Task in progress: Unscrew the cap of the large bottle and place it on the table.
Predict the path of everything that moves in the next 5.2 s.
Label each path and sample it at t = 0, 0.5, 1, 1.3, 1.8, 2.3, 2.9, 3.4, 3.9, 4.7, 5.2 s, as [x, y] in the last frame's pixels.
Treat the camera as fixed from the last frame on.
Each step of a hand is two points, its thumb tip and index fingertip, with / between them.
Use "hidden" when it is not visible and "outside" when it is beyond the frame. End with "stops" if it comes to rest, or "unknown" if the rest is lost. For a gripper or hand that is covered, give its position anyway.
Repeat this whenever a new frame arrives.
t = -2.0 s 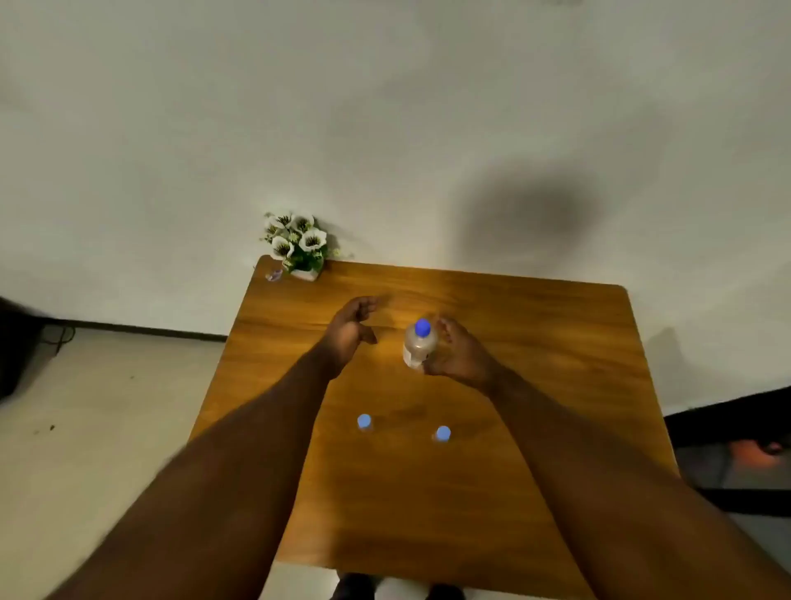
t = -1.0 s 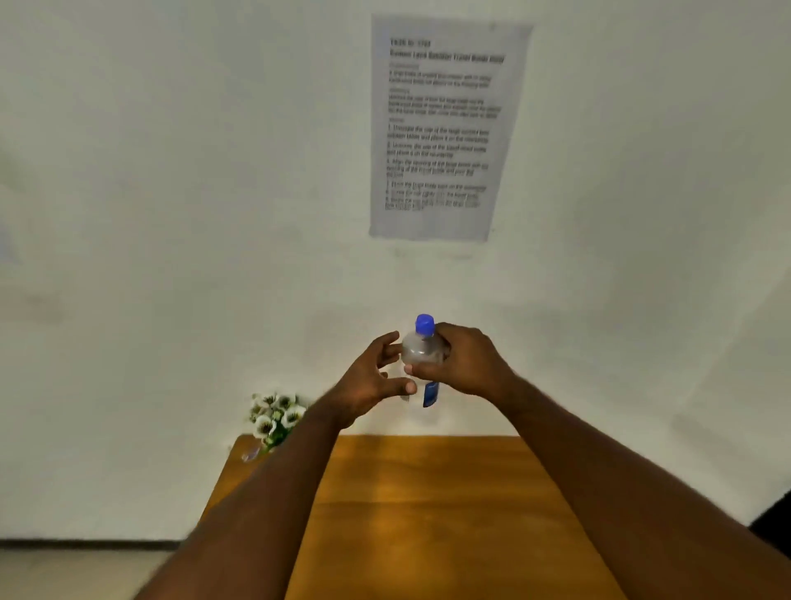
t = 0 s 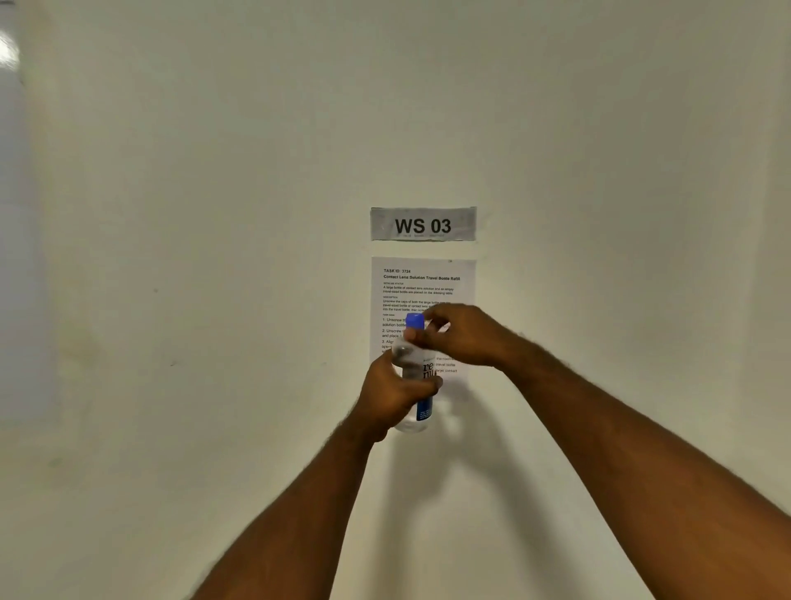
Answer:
large clear Renu solution bottle: [414, 377] [417, 378] [421, 384] [421, 391] [423, 390] [423, 396] [425, 402] [422, 406] [409, 429] outside outside
dark blue bottle cap: [415, 322] [421, 312] [423, 328] [420, 329] [423, 326] [424, 341] [424, 336] [422, 339] [444, 370] outside outside
left hand: [439, 380]/[421, 352] [443, 381]/[421, 353] [448, 388]/[425, 357] [449, 392]/[426, 360] [451, 394]/[430, 361] [451, 397]/[429, 371] [452, 403]/[430, 377] [449, 409]/[427, 382] [438, 432]/[415, 399] outside outside
right hand: [403, 331]/[418, 326] [412, 324]/[418, 321] [398, 328]/[424, 327] [422, 342]/[411, 339] [420, 339]/[418, 337] [408, 343]/[429, 344] [420, 353]/[417, 349] [421, 359]/[416, 354] [444, 378]/[435, 364] outside outside

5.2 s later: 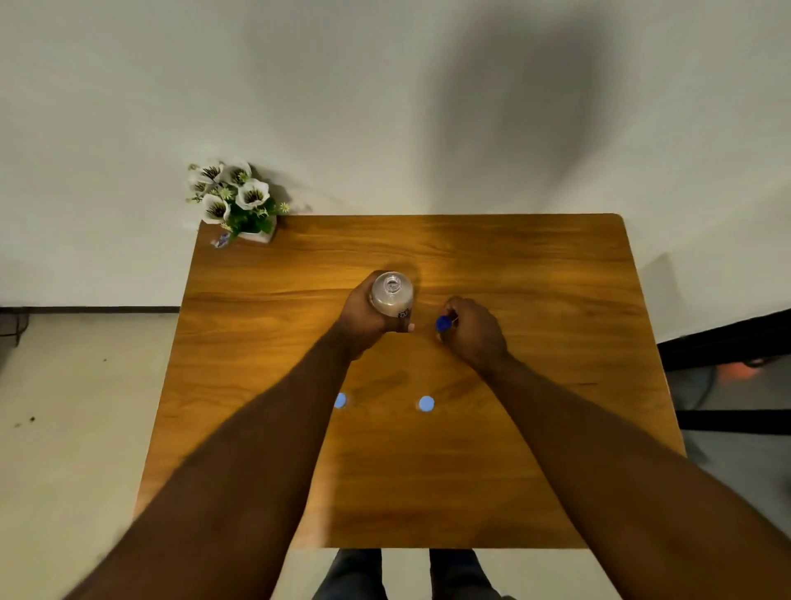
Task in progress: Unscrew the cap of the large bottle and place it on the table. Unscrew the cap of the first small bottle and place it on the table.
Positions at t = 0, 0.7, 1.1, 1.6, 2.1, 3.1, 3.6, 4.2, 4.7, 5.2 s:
large clear Renu solution bottle: [392, 297] [389, 312] stops
small clear travel bottle: [341, 404] [341, 404] [341, 404] [341, 404] [333, 409] outside outside hidden hidden hidden
small light blue cap: [340, 400] [340, 400] [340, 400] [340, 400] [335, 396] outside outside hidden hidden hidden
left hand: [412, 333]/[398, 283] [406, 345]/[390, 294] [355, 346]/[338, 297] [308, 428]/[309, 374] [327, 429]/[318, 379] outside outside unknown
right hand: [440, 335]/[445, 321] [436, 339]/[444, 314] [450, 328]/[458, 313] [339, 402]/[349, 380] [323, 404]/[335, 387] outside unknown

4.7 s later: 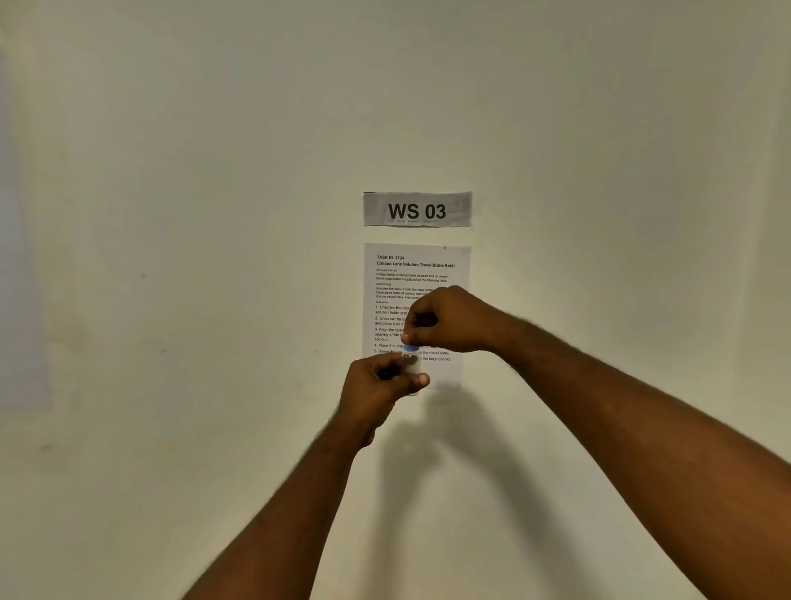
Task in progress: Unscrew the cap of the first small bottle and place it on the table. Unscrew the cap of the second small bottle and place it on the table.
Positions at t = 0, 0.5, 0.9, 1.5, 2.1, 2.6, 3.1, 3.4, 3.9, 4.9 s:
small clear travel bottle: [409, 369] [415, 371] [418, 372] [407, 387] outside outside outside outside outside hidden
small light blue cap: [410, 343] [417, 339] [420, 340] [415, 343] outside outside outside outside outside hidden
left hand: [424, 381]/[416, 361] [429, 383]/[416, 364] [433, 384]/[419, 366] [416, 408]/[405, 387] outside outside outside outside outside outside
right hand: [403, 339]/[410, 338] [413, 339]/[404, 332] [416, 336]/[407, 333] [416, 349]/[420, 338] outside/[365, 591] outside outside outside outside outside

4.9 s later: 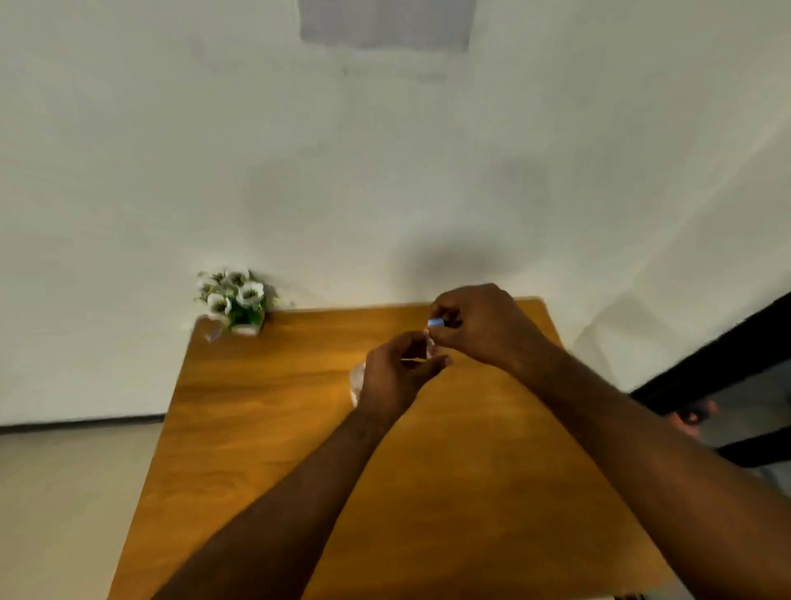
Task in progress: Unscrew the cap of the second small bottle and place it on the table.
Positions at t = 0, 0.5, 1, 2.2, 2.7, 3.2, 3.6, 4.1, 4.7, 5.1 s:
small clear travel bottle: [433, 344] outside outside outside outside [441, 173] [436, 366] [409, 468] stops
small light blue cap: [436, 323] outside outside outside outside [516, 123] [478, 355] [443, 461] [432, 470] [430, 471]
left hand: [445, 361]/[432, 345] outside outside outside outside [457, 190]/[434, 171] [444, 383]/[431, 358] [418, 481]/[409, 458] [412, 480]/[408, 460] [411, 493]/[398, 460]
right hand: [428, 332]/[431, 325] outside outside outside outside [522, 143]/[513, 111] [471, 369]/[474, 352] [443, 469]/[442, 457] [432, 473]/[430, 460] [427, 493]/[430, 455]

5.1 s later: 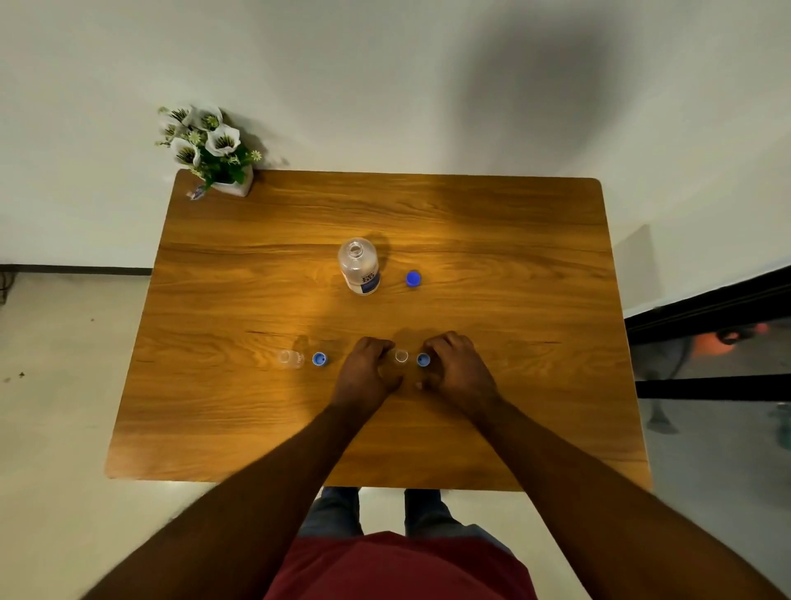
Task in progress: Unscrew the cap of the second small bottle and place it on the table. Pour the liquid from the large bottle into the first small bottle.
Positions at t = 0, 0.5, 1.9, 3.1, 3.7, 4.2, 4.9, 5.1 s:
large clear Renu solution bottle: [360, 267] [360, 267] [371, 279] outside hidden hidden hidden hidden
small clear travel bottle: [290, 359] [290, 359] [287, 359] [303, 5] hidden hidden hidden hidden
left hand: [399, 379]/[389, 345] [367, 405]/[343, 365] [303, 375]/[272, 352] [336, 43]/[312, 30] unknown
right hand: [415, 381]/[426, 344] [399, 317]/[422, 290] [351, 300]/[369, 257] [358, 25]/outside unknown

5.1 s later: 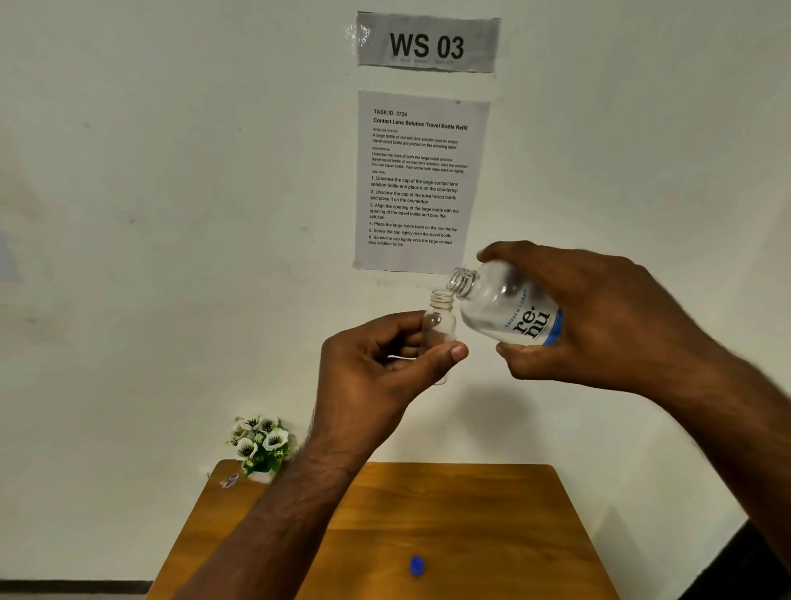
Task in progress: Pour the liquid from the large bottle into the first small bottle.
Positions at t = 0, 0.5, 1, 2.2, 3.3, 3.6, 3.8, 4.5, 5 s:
large clear Renu solution bottle: [510, 308] [518, 307] [517, 305] [514, 296] [516, 295] [515, 294] stops
right hand: [506, 358]/[484, 263] [518, 355]/[487, 260] [520, 354]/[484, 258] [525, 343]/[477, 256] [527, 342]/[478, 256] [527, 342]/[476, 256] [526, 341]/[475, 258] [525, 338]/[472, 254] [523, 338]/[469, 255]

